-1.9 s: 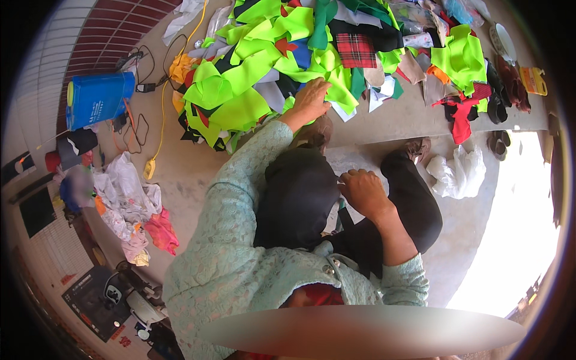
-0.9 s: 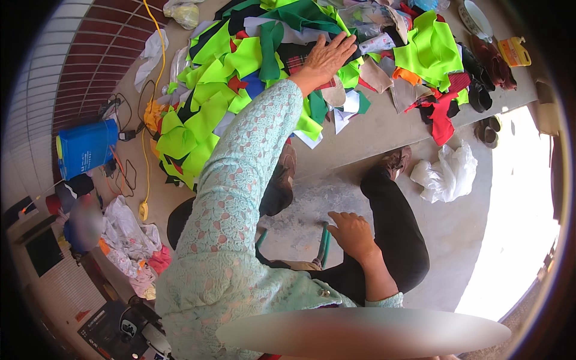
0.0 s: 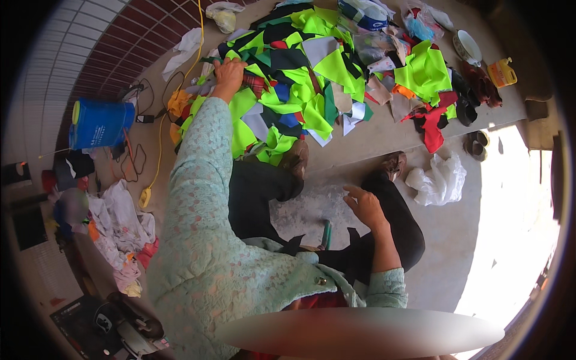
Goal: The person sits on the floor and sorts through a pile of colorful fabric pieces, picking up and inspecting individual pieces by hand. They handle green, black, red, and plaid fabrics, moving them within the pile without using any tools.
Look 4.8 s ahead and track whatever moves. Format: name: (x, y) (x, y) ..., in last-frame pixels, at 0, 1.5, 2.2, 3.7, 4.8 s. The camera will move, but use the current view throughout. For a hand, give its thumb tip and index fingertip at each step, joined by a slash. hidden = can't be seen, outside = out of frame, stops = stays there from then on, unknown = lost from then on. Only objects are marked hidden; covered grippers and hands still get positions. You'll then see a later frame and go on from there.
red plaid fabric piece: (255, 84) hidden (330, 183) (339, 162) (308, 141)
black fabric piece: (254, 70) hidden (344, 194) (340, 190) (366, 166)
left hand: (240, 67)/(244, 66) (266, 112)/(283, 116) (315, 154)/(335, 152) (325, 143)/(335, 140) (290, 118)/(300, 117)
right hand: (347, 199)/(348, 188) (420, 231)/(409, 208) (391, 198)/(361, 164) (350, 195)/(350, 172) (376, 189)/(383, 163)

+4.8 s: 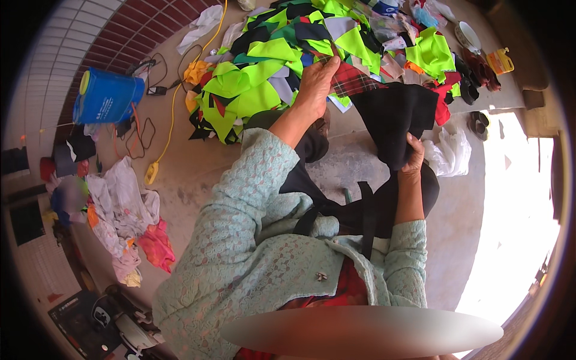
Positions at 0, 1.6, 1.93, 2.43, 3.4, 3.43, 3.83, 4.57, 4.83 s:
black fabric piece: (393, 117) (395, 120) (401, 107) (376, 101) (369, 96) (370, 94) (362, 84) (360, 102) (374, 113)
navy blue fabric piece: hidden hidden hidden (399, 87) (415, 115) (415, 115) (417, 120) (403, 116) (389, 111)
left hand: (337, 59)/(342, 62) (380, 98)/(375, 90) (406, 134)/(399, 103) (373, 83)/(382, 90) (356, 74)/(366, 81) (354, 74)/(363, 80) (339, 63)/(351, 65) (368, 88)/(372, 94) (384, 103)/(385, 108)
right hand: (405, 136)/(407, 116) (402, 131)/(402, 115) (384, 127)/(396, 111) (399, 142)/(397, 109) (422, 128)/(419, 118) (423, 128)/(419, 118) (425, 128)/(422, 120) (397, 125)/(399, 115) (374, 129)/(367, 122)

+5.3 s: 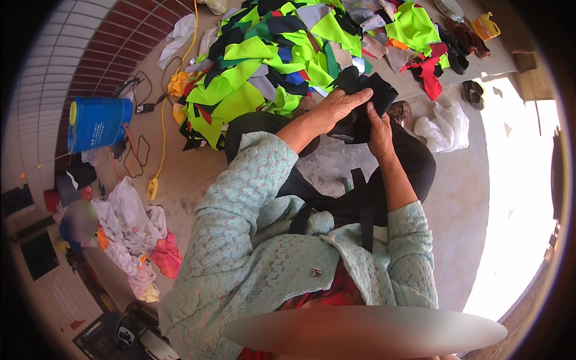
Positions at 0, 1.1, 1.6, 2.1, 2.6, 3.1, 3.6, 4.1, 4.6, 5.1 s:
black fabric piece: (358, 110) (366, 113) (363, 105) (366, 111) (402, 76) (396, 27) stops
navy blue fabric piece: (382, 92) (391, 96) (386, 96) (388, 106) (434, 67) hidden hidden hidden hidden hidden
left hand: (372, 94)/(371, 101) (356, 108)/(353, 93) (370, 126)/(370, 96) (364, 127)/(369, 109) (369, 116)/(373, 93) (372, 116)/(376, 97) (367, 133)/(371, 121) (332, 110)/(333, 103) (330, 63)/(320, 59) (330, 47)/(321, 51)
right hand: (370, 105)/(359, 104) (387, 101)/(368, 97) (371, 114)/(366, 102) (366, 124)/(367, 112) (415, 67)/(414, 64) (423, 79)/(421, 72) (408, 185)/(408, 171) (414, 188)/(413, 178) (417, 190)/(418, 183) (421, 197)/(424, 191)

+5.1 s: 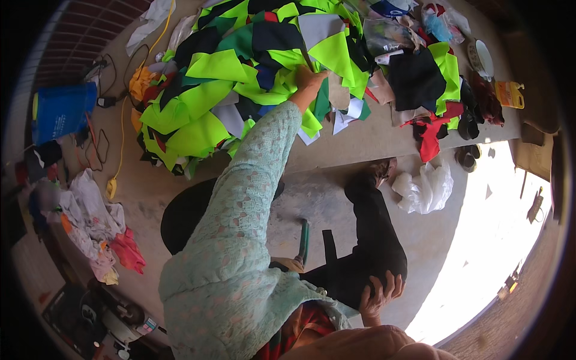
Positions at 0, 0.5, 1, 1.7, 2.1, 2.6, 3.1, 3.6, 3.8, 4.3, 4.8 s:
bunch of green, grey, beige and maroon fabric pieces: (331, 57) (342, 57) (257, 34) (233, 82) (400, 256) (396, 225) (379, 231) (367, 239) (350, 236) (354, 219) (351, 212)
large neon green fabric piece: hidden hidden hidden hidden hidden (403, 166) (394, 176) (395, 178) (366, 204) (266, 150) (290, 154)
left hand: (327, 72)/(315, 72) (349, 71)/(340, 66) (260, 29)/(251, 23) (264, 84)/(251, 69) (361, 219)/(370, 211) (363, 235)/(381, 209) (343, 225)/(387, 204) (347, 214)/(378, 193) (347, 202)/(365, 178) (206, 119)/(258, 114) (253, 155)/(277, 124)
right hand: (370, 286)/(374, 279) (368, 288)/(372, 283) (366, 285)/(369, 278) (334, 267)/(392, 222) (340, 274)/(403, 175) (410, 197)/(400, 168) (403, 205)/(402, 172) (380, 210)/(390, 176) (371, 210)/(383, 178) (363, 208)/(379, 170) (362, 209)/(373, 165)

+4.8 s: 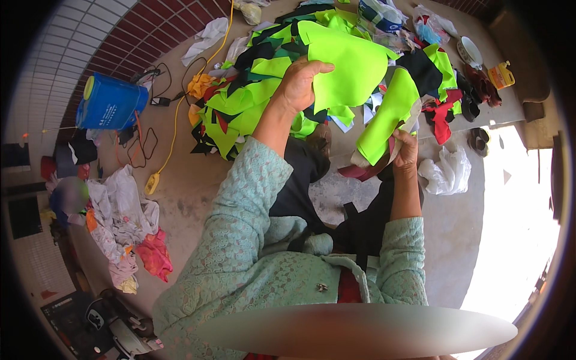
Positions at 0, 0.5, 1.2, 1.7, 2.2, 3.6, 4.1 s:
bunch of green, grey, beige and maroon fabric pieces: (387, 121) (386, 126) (389, 125) (374, 134) (375, 142) (374, 144) (383, 142)
large neon green fabric piece: (347, 67) (349, 86) (325, 88) (363, 114) (358, 101) (349, 98) (348, 90)
left hand: (329, 65)/(338, 56) (335, 78)/(345, 65) (322, 71)/(333, 40) (384, 116)/(373, 98) (358, 67)/(362, 71) (332, 53)/(348, 57) (337, 63)/(341, 50)
right hand: (395, 133)/(394, 107) (394, 134)/(393, 109) (396, 134)/(397, 112) (369, 134)/(373, 117) (387, 139)/(387, 114) (389, 138)/(376, 118) (395, 132)/(391, 117)

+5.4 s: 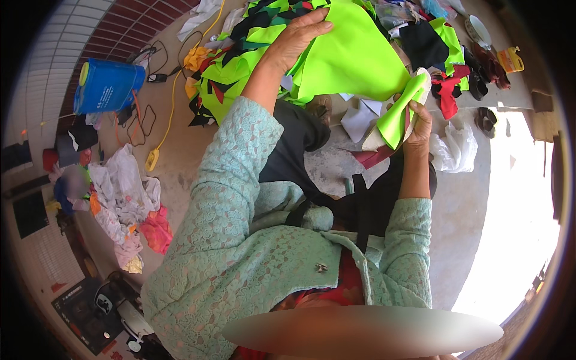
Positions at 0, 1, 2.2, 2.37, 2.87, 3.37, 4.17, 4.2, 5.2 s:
bunch of green, grey, beige and maroon fabric pieces: (396, 117) (391, 112) (392, 111) (389, 111) (377, 109) (388, 105) stops
large neon green fabric piece: (347, 56) (342, 54) (330, 51) (332, 55) (353, 94) (374, 79) (376, 86) (376, 85) (381, 84)
left hand: (332, 26)/(332, 12) (329, 32)/(328, 27) (329, 25)/(331, 21) (339, 37)/(341, 33) (379, 75)/(383, 74) (371, 46)/(369, 38) (438, 285)/(397, 358) (438, 282)/(396, 358) (449, 282)/(455, 268)
right hand: (412, 106)/(404, 88) (403, 102)/(403, 86) (409, 101)/(406, 87) (401, 102)/(401, 82) (387, 100)/(388, 83) (403, 95)/(403, 79) stops

